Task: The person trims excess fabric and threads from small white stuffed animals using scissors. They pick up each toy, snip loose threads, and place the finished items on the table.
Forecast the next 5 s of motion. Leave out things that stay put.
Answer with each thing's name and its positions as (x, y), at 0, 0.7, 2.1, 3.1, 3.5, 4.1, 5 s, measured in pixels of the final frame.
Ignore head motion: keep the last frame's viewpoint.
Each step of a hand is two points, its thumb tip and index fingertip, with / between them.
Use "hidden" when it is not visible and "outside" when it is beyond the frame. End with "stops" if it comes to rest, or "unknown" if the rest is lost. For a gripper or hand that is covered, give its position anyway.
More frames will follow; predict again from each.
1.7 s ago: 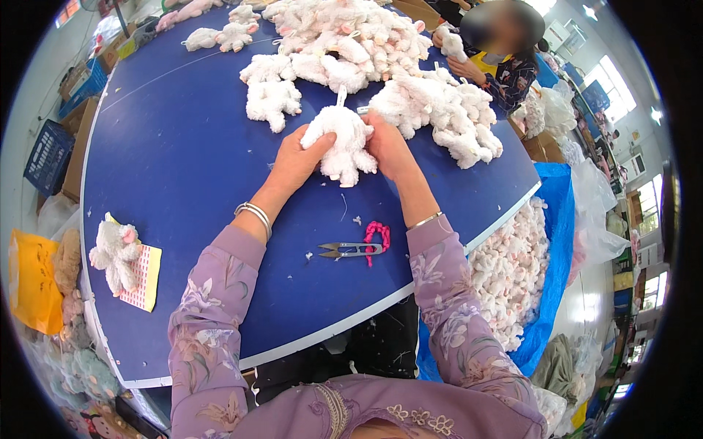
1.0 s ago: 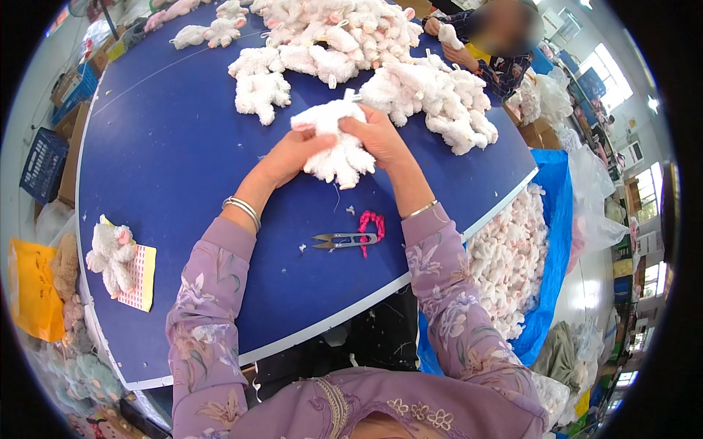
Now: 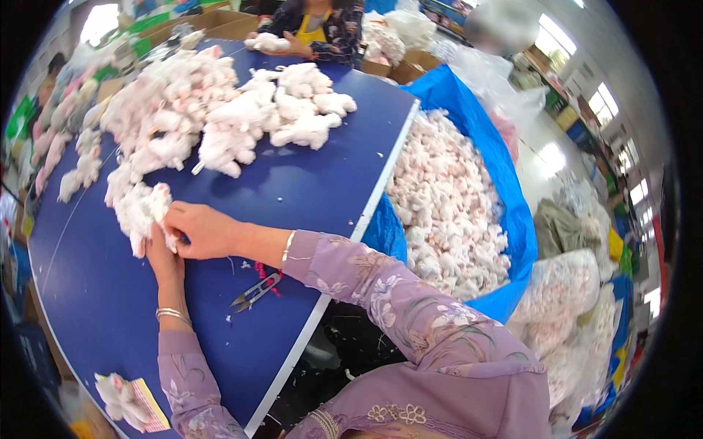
white plush lamb toy: (145, 214) (155, 209) (158, 210) (162, 209) (162, 211) (243, 84) hidden
white plush lamb toy: (227, 143) (227, 143) (227, 143) (227, 143) (227, 143) (227, 143) (173, 196)
left hand: (157, 221)/(161, 213) (159, 211)/(161, 207) (166, 210)/(163, 203) (169, 207)/(167, 196) (168, 208)/(165, 197) (184, 206)/(178, 195) (171, 207)/(175, 193)
right hand: (179, 242)/(178, 232) (181, 223)/(188, 216) (190, 220)/(196, 220) (189, 218)/(197, 206) (186, 221)/(192, 209) (284, 96)/(265, 94) (195, 231)/(201, 222)

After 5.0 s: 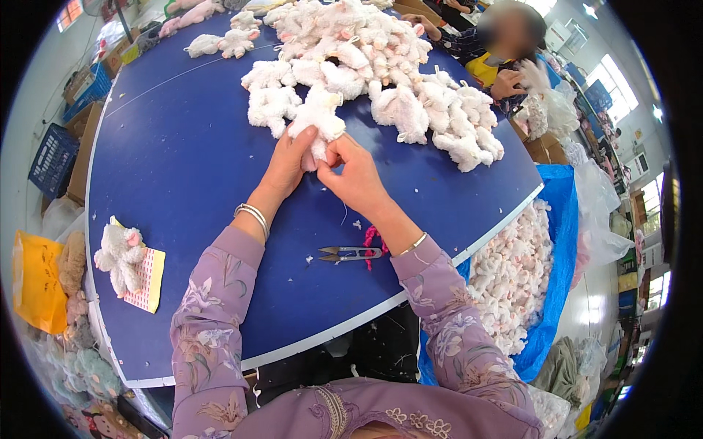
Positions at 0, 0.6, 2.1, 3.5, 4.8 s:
white plush lamb toy: (317, 121) (332, 123) (301, 128) (302, 127) (631, 223)
left hand: (312, 129)/(317, 120) (321, 134)/(319, 120) (320, 139)/(314, 128) (315, 128)/(318, 121) (328, 138)/(341, 149)
right hand: (322, 164)/(334, 161) (357, 140)/(358, 123) (339, 161)/(349, 157) (346, 138)/(352, 149) (421, 113)/(430, 108)

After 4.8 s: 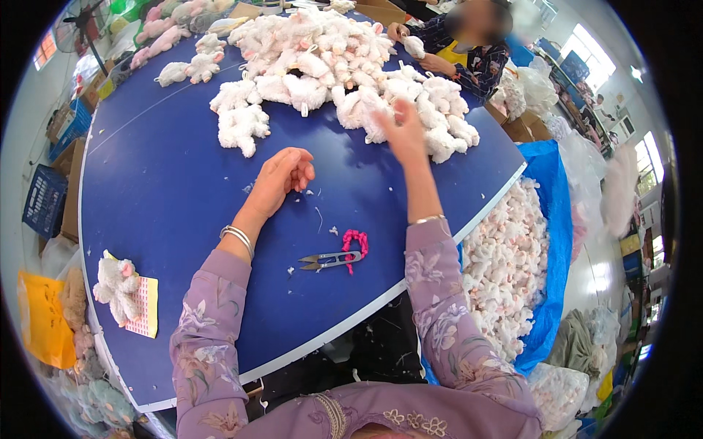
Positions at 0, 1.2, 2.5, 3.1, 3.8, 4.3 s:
white plush lamb toy: (362, 110) (319, 160) (308, 148) (298, 146) (304, 154) (320, 156)
left hand: (294, 151)/(309, 159) (300, 151)/(312, 155) (293, 148)/(303, 142) (277, 144)/(287, 138) (298, 153)/(304, 146) (311, 175)/(315, 172)
right hand: (385, 111)/(395, 104) (322, 154)/(321, 143) (331, 140)/(328, 127) (352, 124)/(330, 126) (311, 165)/(308, 151) (328, 143)/(324, 141)

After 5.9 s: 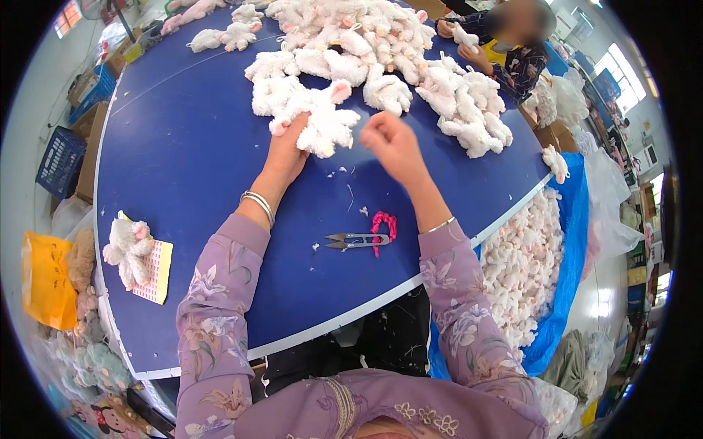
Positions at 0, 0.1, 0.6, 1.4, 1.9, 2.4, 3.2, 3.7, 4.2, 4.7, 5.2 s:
white plush lamb toy: (319, 119) (316, 118) (312, 115) (308, 116) (317, 138) (201, 153) (150, 278) stops
white plush lamb toy: hidden hidden hidden hidden hidden hidden hidden hidden hidden (432, 116) (336, 129)
white plush lamb toy: (472, 135) (472, 135) (472, 135) (472, 135) (472, 135) (472, 135) (472, 135) (472, 135) (472, 135) (392, 131) (402, 132)
left hand: (310, 114)/(317, 107) (301, 112)/(306, 106) (297, 111)/(300, 107) (288, 106)/(296, 104) (282, 116)/(299, 110) (158, 123)/(174, 131) (265, 187)/(269, 174) (287, 193)/(293, 193) (305, 180)/(311, 180) (333, 161)/(337, 162) (328, 145)/(334, 134)
right hand: (360, 132)/(364, 125) (343, 146)/(349, 132) (355, 138)/(364, 141) (328, 158)/(341, 154) (348, 132)/(346, 136) (344, 139)/(346, 145) (427, 123)/(419, 131) (512, 136)/(511, 133) (521, 134)/(526, 136) (447, 135)/(453, 124) (355, 137)/(346, 145)

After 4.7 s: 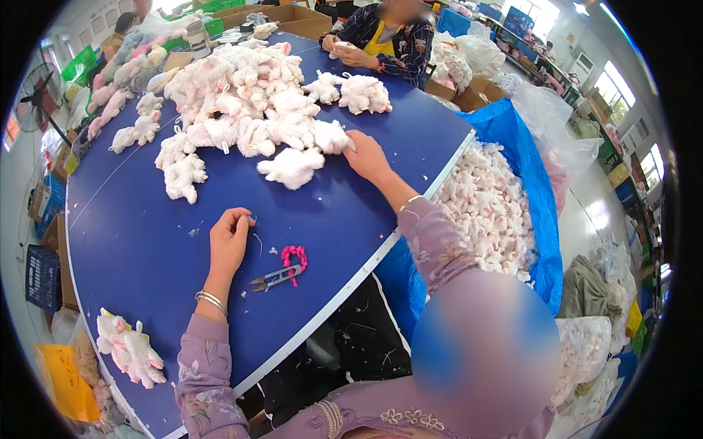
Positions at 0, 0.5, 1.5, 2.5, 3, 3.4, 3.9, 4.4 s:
white plush lamb toy: (327, 136) (233, 189) (205, 193) (193, 192) stops
left hand: (244, 216)/(249, 214) (232, 204)/(238, 191) (195, 198)/(202, 188) (203, 196)/(204, 188) (200, 197)/(199, 188) (200, 197)/(203, 192) stops
right hand: (347, 147)/(351, 134) (246, 191)/(245, 199) (242, 191)/(241, 180) (223, 214)/(225, 202) (219, 225)/(223, 219) (224, 210)/(231, 196) (223, 200)/(229, 197) (224, 211)/(229, 204)

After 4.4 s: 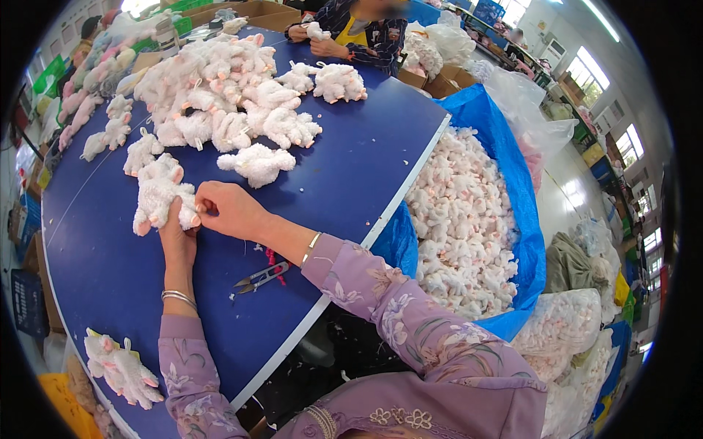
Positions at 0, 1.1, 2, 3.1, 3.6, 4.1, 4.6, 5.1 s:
white plush lamb toy: (164, 194) (203, 195) (222, 197) (490, 67) hidden hidden hidden hidden
white plush lamb toy: (257, 162) (257, 162) (257, 162) (257, 162) (219, 186) (238, 188) (214, 190) (226, 174)
left hand: (177, 197)/(178, 192) (190, 191)/(198, 181) (216, 206)/(218, 203) (181, 194)/(196, 187) (214, 202)/(206, 183) (220, 204)/(231, 215) (205, 199)/(212, 202) (226, 212)/(194, 179)
right hand: (199, 211)/(205, 204) (214, 179)/(216, 187) (230, 159)/(236, 177) (303, 109)/(286, 96) (227, 167)/(222, 165) (256, 136)/(253, 156) (226, 171)/(230, 183) (233, 158)/(234, 154)

